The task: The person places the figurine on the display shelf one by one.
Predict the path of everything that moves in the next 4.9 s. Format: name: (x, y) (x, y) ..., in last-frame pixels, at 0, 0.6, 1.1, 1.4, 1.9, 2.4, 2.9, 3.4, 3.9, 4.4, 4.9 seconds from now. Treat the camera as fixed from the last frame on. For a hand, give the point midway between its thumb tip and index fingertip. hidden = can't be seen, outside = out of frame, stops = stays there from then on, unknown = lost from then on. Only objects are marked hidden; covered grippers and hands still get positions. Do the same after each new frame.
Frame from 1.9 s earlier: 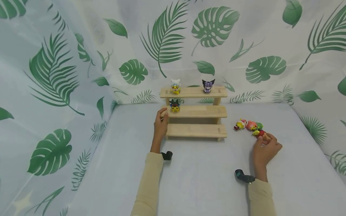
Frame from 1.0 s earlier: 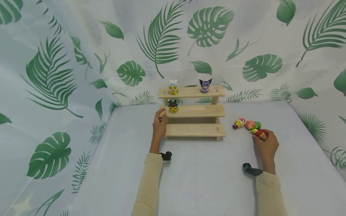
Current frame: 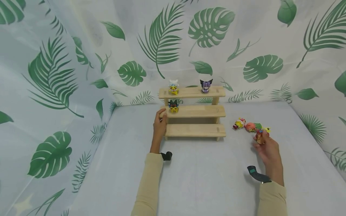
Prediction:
yellow-green alien figurine in red costume: (262, 135) (261, 132) (248, 121) (233, 109) (217, 103) (207, 104) stops
right hand: (267, 130) (262, 128) (251, 119) (238, 108) (222, 104) (212, 105) stops

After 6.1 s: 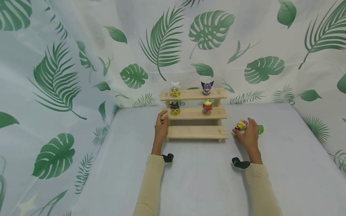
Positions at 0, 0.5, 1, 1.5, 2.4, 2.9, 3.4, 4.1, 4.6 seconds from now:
pink and white bear figurine: (241, 125) (241, 125) (239, 127) (240, 124) (240, 123) (238, 121) (219, 123) (180, 127) (176, 127)
right hand: (247, 124) (245, 124) (241, 126) (242, 122) (246, 120) (244, 120) (224, 123) (187, 126) (182, 127)

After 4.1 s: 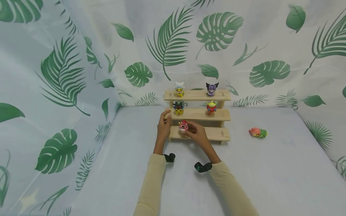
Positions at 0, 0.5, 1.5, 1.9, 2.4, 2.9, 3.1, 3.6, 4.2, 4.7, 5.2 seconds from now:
pink-hooded figurine in green outfit: (258, 133) (258, 133) (258, 133) (258, 133) (258, 133) (258, 133) (258, 133) (258, 133) (259, 133) (263, 130) (271, 125)
right hand: (190, 127) (185, 127) (185, 128) (185, 129) (201, 130) (265, 132) (277, 135) (266, 131) (264, 132) (269, 129) (275, 123)

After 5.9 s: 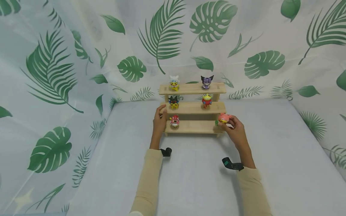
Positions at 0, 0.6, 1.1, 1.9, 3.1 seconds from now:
pink-hooded figurine in green outfit: (223, 119) (209, 121) (206, 122) (207, 122) hidden
right hand: (226, 120) (214, 122) (212, 123) (211, 123) unknown

